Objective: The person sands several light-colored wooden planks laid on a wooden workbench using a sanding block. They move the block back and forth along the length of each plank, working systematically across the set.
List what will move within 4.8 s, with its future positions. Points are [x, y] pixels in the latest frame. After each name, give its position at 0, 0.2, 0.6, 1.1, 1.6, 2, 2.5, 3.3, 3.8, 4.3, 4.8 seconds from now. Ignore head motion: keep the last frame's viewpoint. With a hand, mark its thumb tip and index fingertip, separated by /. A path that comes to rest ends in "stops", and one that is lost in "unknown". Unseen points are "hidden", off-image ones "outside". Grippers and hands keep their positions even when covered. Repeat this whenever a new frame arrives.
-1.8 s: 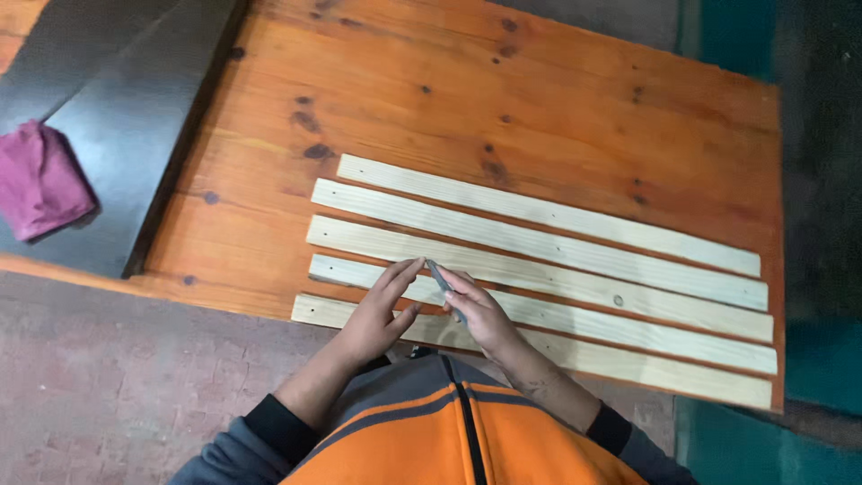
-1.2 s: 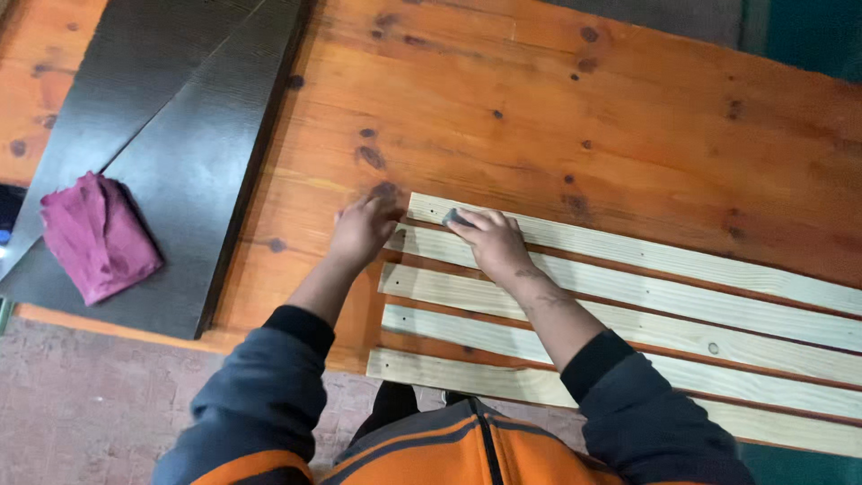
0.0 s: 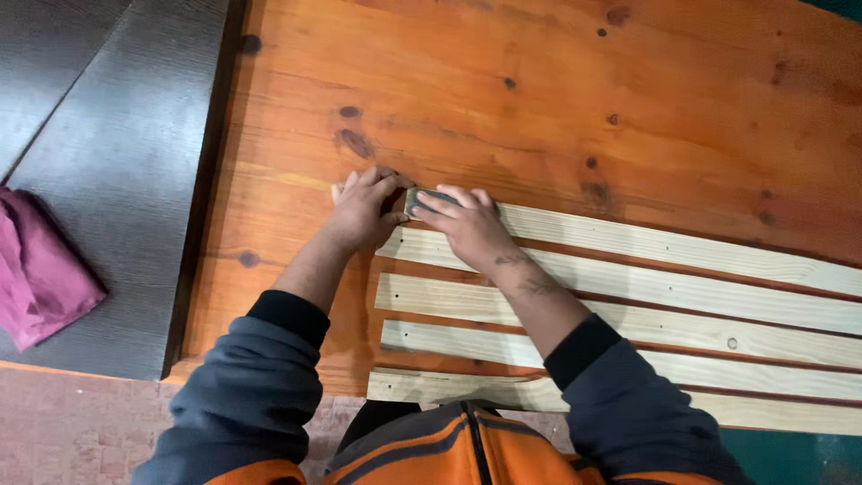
dark gray sanding block: [438, 203] [461, 207] [469, 209] [489, 201] [474, 211] [466, 211] [471, 214] [496, 217] [472, 212] [478, 210] [492, 213]
right hand: [445, 222]/[413, 212] [465, 225]/[433, 214] [477, 225]/[444, 214] [495, 219]/[466, 210] [473, 230]/[450, 222] [468, 231]/[446, 222] [472, 229]/[447, 224] [494, 235]/[472, 227] [457, 229]/[441, 220] [462, 226]/[443, 218] [472, 226]/[458, 219]

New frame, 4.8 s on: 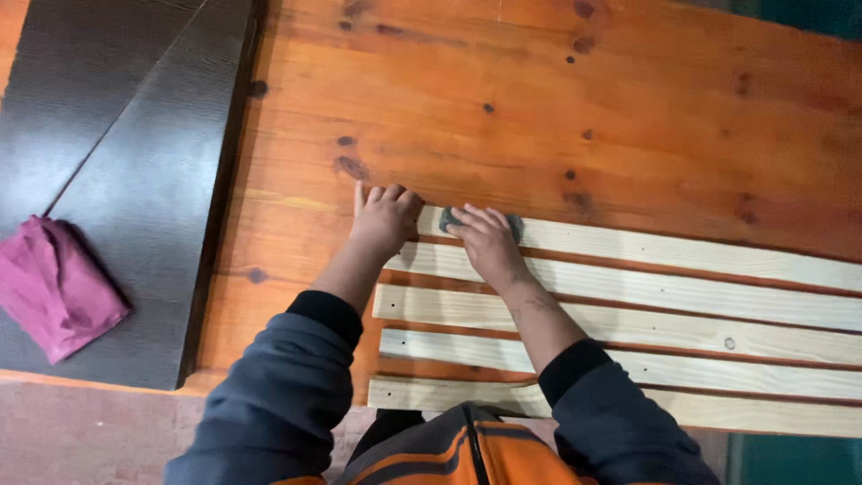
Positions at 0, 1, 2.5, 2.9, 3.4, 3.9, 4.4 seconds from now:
dark gray sanding block: [481, 224] [499, 227] [493, 228] [493, 230] [489, 228] [486, 223] [503, 223]
left hand: [416, 233]/[412, 202] [414, 228]/[408, 208] [408, 231]/[408, 208] [415, 228]/[410, 210] [438, 235]/[431, 214] [428, 247]/[429, 210] [416, 236]/[431, 211]
right hand: [462, 236]/[449, 230] [487, 237]/[469, 236] [472, 241]/[457, 236] [471, 242]/[459, 239] [469, 242]/[457, 237] [446, 254]/[453, 220] [466, 252]/[470, 221]

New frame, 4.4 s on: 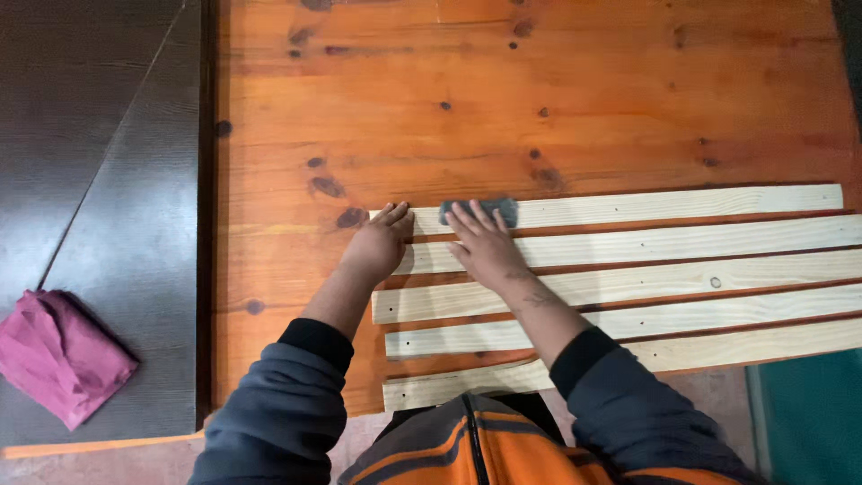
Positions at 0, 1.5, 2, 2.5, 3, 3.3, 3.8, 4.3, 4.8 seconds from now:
dark gray sanding block: [478, 213] [456, 217] [469, 216] [476, 217] [467, 217] [479, 220] [478, 213] [481, 215] [489, 220]
left hand: [400, 242]/[409, 215] [403, 240]/[411, 218] [401, 241]/[409, 216] [399, 245]/[409, 220] [405, 237]/[409, 220] [415, 238]/[415, 217] [426, 234]/[425, 214] [426, 234]/[427, 212] [431, 240]/[427, 219]
right hand: [449, 247]/[447, 217] [424, 255]/[420, 227] [445, 257]/[434, 229] [450, 261]/[441, 234] [439, 255]/[433, 234] [475, 246]/[454, 225] [454, 247]/[445, 217] [453, 250]/[448, 221] [464, 255]/[455, 230]

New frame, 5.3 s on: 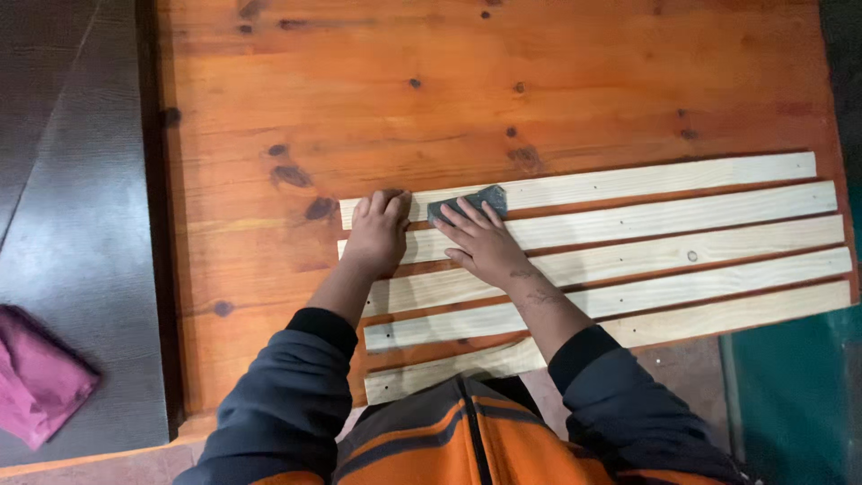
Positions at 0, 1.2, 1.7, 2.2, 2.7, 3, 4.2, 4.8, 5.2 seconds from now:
dark gray sanding block: [467, 206] [469, 198] [483, 196] [486, 192] [465, 194] [462, 196] [475, 201] [480, 203] [497, 196]
left hand: [406, 224]/[406, 198] [408, 225]/[407, 197] [407, 224]/[407, 197] [408, 231]/[413, 204] [409, 237]/[412, 206] [407, 236]/[411, 206] [415, 235]/[414, 205] stops
right hand: [444, 252]/[434, 225] [460, 213]/[454, 204] [474, 210]/[462, 195] [475, 206]/[459, 200] [457, 210]/[443, 205] [457, 212]/[447, 209] [461, 218]/[441, 219] [467, 220]/[446, 217] [486, 212]/[463, 211]

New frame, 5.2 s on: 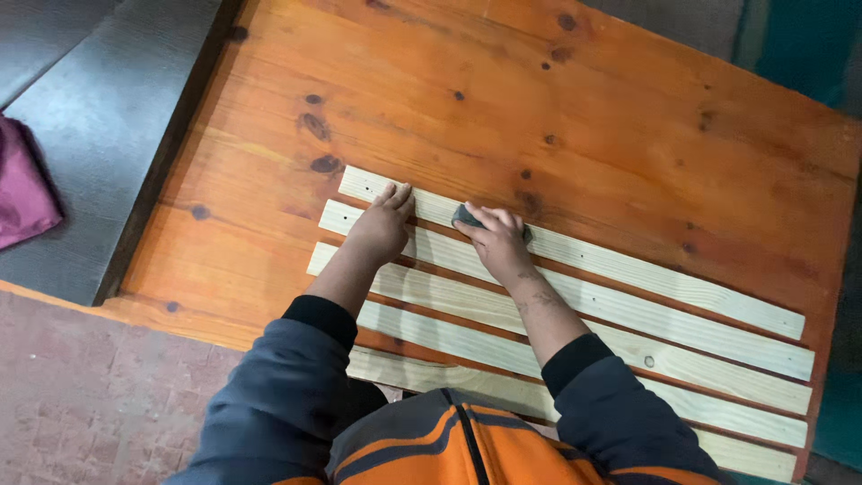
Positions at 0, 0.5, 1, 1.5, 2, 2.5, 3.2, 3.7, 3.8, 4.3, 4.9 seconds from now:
dark gray sanding block: [489, 224] [487, 223] [483, 218] [486, 220] [502, 228] [499, 229] [500, 229] [496, 226] [498, 227] [500, 222] [509, 234]
left hand: [406, 232]/[416, 200] [398, 232]/[410, 201] [414, 234]/[423, 205] [409, 236]/[422, 205] [413, 231]/[421, 203] [444, 250]/[447, 206] [450, 247]/[448, 209] [444, 246]/[450, 214] [442, 250]/[452, 215] [443, 238]/[450, 215] [445, 228]/[449, 220]
right hand: [473, 234]/[453, 224] [468, 233]/[450, 227] [464, 226]/[446, 218] [466, 229]/[447, 223] [484, 238]/[465, 227] [473, 253]/[463, 230] [470, 265]/[469, 231] [468, 257]/[466, 227] [471, 258]/[468, 229] [469, 250]/[470, 220] [479, 261]/[479, 233]

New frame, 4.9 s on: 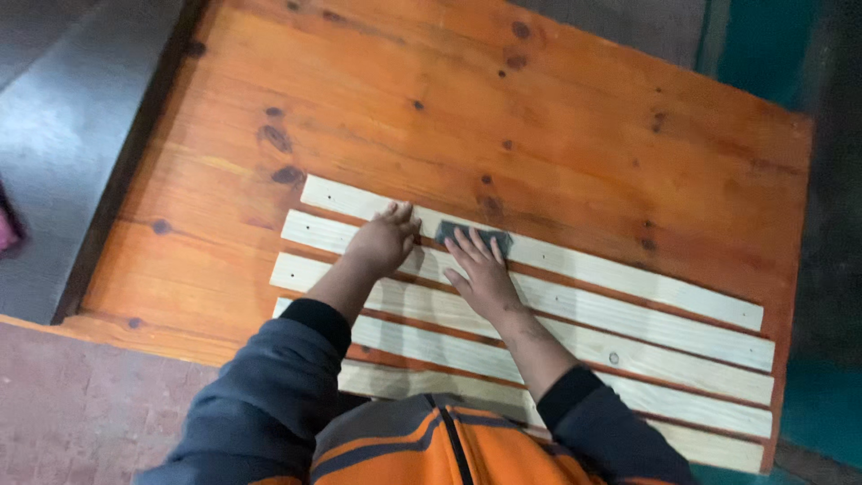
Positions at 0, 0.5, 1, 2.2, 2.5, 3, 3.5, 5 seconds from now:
dark gray sanding block: [473, 240] [474, 240] [474, 235] [476, 235] [478, 231] [471, 230] [483, 236] [514, 257]
left hand: [412, 236]/[418, 227] [410, 235]/[417, 228] [404, 238]/[413, 228] [407, 252]/[415, 218] [437, 262]/[430, 213] [423, 254]/[429, 217] [413, 244]/[425, 217] [439, 243]/[446, 226]
right hand: [443, 267]/[445, 239] [448, 268]/[446, 242] [449, 262]/[447, 235] [443, 250]/[460, 220] [440, 251]/[454, 222] [434, 251]/[447, 221] [446, 255]/[460, 228] [500, 264]/[492, 254]

